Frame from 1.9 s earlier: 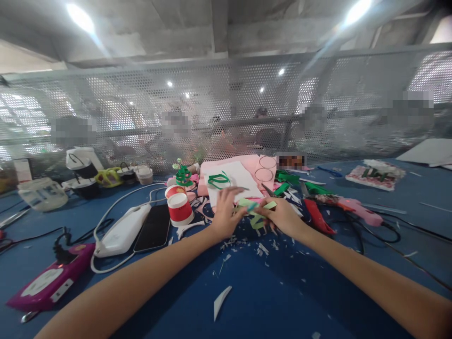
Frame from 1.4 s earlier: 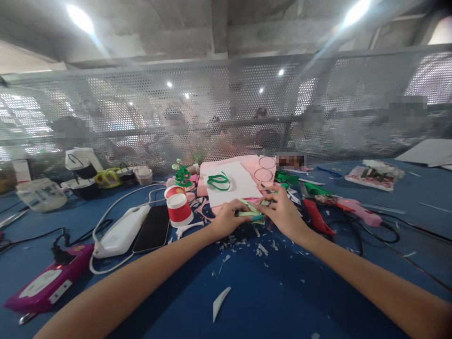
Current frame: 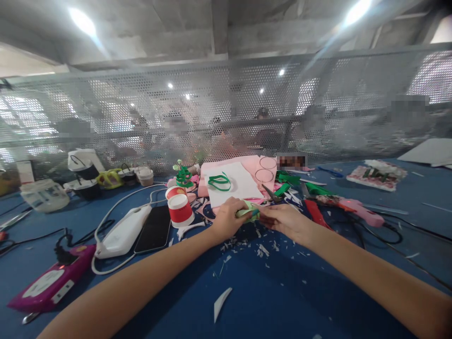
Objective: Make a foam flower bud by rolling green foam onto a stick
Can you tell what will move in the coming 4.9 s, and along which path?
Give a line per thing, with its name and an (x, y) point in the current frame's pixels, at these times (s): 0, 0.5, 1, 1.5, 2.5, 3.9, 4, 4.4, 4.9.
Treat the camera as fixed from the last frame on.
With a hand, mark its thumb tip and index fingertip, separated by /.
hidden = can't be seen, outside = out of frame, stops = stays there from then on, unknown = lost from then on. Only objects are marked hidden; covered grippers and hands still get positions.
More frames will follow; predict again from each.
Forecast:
light green strip: (249, 210) (251, 211) (251, 210) (253, 209) (250, 205) (265, 213) (265, 211) (258, 209) (258, 211)
left hand: (252, 213)/(248, 214) (251, 216)/(251, 203) (254, 218)/(247, 199) (255, 223)/(252, 213) (252, 209)/(246, 213) (253, 219)/(251, 222) (251, 217)/(251, 220) (248, 207)/(247, 211) (250, 204)/(251, 208)
right hand: (257, 208)/(259, 211) (256, 202)/(258, 213) (254, 210)/(255, 212) (260, 207)/(261, 207) (258, 208)/(258, 208) (267, 192)/(263, 194) (271, 189)/(264, 192) (271, 187)/(271, 195) (256, 208)/(256, 203)

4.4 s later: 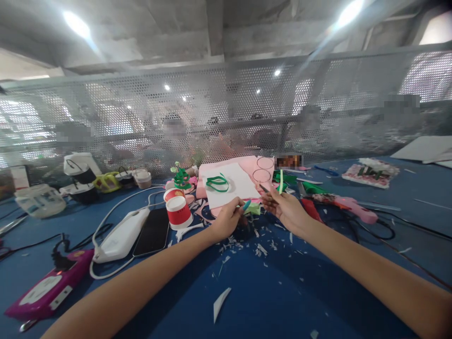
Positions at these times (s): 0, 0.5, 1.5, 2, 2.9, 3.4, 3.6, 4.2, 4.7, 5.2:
light green strip: (256, 209) (255, 212) (254, 208) (264, 208) (251, 211) (255, 221) (256, 222) (259, 223) (258, 223) (253, 221)
wooden stick with teal tip: (241, 213) (239, 211) (248, 221) (241, 213) (237, 214) (241, 213) (242, 216) (244, 220) (246, 218) (243, 221)
left hand: (246, 207)/(244, 212) (247, 205)/(248, 209) (255, 222)/(250, 203) (249, 209)/(246, 207) (248, 205)/(244, 208) (250, 209)/(246, 208) (251, 211)/(248, 212) (254, 217)/(251, 221) (256, 215)/(253, 219) (260, 222)/(254, 229)
right hand: (268, 188)/(268, 195) (253, 209)/(253, 204) (251, 207)/(256, 208) (253, 206)/(259, 216) (262, 197)/(260, 204) (255, 205)/(253, 203) (255, 209)/(253, 202) (251, 216)/(244, 205) (250, 213)/(246, 210) (265, 198)/(261, 200)

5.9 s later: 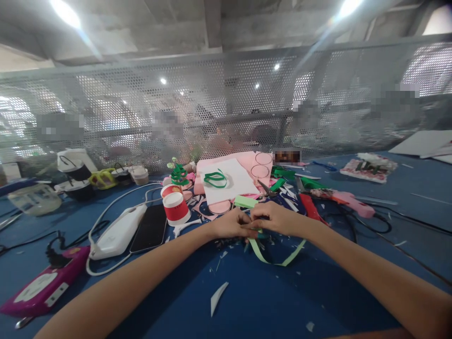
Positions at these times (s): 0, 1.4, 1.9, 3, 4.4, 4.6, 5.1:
light green strip: (252, 235) (246, 215) (247, 211) (244, 216) (246, 217) stops
wooden stick with teal tip: (249, 226) (244, 217) (246, 218) (242, 216) (244, 221) (246, 222) (245, 218)
left hand: (259, 237)/(250, 239) (256, 217)/(254, 218) (256, 220)/(257, 201) (251, 217)/(253, 214) (252, 224)/(249, 195) stops
right hand: (249, 226)/(259, 229) (254, 200)/(261, 210) (257, 197)/(261, 206) (251, 203)/(261, 213) (253, 206)/(263, 214) (255, 205)/(263, 212) (251, 205)/(260, 215)

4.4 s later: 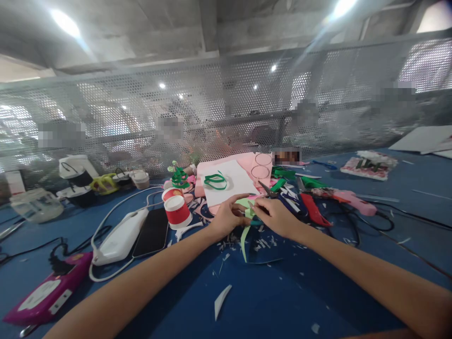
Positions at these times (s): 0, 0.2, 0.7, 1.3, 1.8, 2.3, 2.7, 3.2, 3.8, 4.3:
left hand: (254, 225)/(250, 196) (255, 225)/(253, 198) (253, 222)/(252, 199) (254, 224)/(252, 196) (253, 222)/(251, 197) (252, 220)/(251, 200) (253, 220)/(251, 201) (251, 216)/(246, 193) (256, 224)/(248, 192) (254, 222)/(245, 189)
right hand: (254, 207)/(265, 215) (256, 207)/(264, 213) (252, 207)/(262, 216) (253, 208)/(262, 217) (252, 208)/(262, 217) (253, 206)/(262, 215) (254, 204)/(262, 213) (253, 202)/(259, 212) (250, 224)/(261, 220) (252, 213)/(258, 212)

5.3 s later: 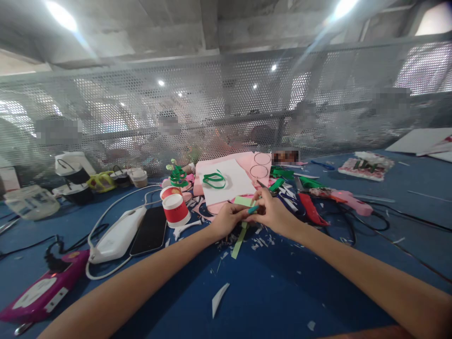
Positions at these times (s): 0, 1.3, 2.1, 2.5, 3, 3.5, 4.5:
light green strip: (245, 221) (248, 227) (255, 227) (251, 226) (254, 228) (252, 224) (248, 220)
wooden stick with teal tip: (244, 216) (237, 210) (234, 211) (233, 210) (242, 217) (244, 218) (242, 214)
left hand: (252, 211)/(256, 217) (245, 207)/(238, 186) (244, 205)/(241, 198) (242, 203)/(242, 197) (256, 227)/(252, 213) (255, 220)/(249, 206) (252, 210)/(254, 214)
right hand: (245, 218)/(255, 203) (245, 210)/(243, 208) (245, 210)/(246, 215) (243, 212)/(245, 216) (249, 215)/(259, 218) (250, 204)/(257, 212) (253, 203)/(255, 208)

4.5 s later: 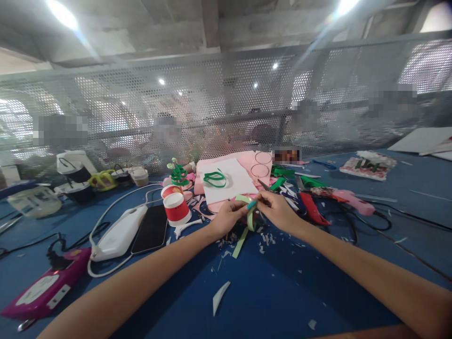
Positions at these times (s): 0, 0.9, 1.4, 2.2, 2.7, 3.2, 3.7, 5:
light green strip: (249, 218) (250, 222) (251, 220) (251, 219) (252, 220) (254, 221) (250, 224) (265, 227)
wooden stick with teal tip: (243, 213) (245, 218) (245, 218) (246, 219) (249, 224) (247, 218) (240, 209) (241, 213)
left hand: (253, 209)/(255, 213) (255, 217)/(254, 208) (259, 221)/(258, 219) (259, 225)/(253, 221) (259, 228)/(255, 221) (257, 215)/(255, 220) (249, 203)/(248, 205) (250, 208)/(251, 205)
right hand: (254, 202)/(256, 207) (253, 203)/(262, 213) (254, 208)/(262, 214) (251, 209)/(263, 217) (249, 211)/(263, 219) (249, 211)/(262, 216) (245, 218)/(245, 213) (249, 219)/(252, 224)

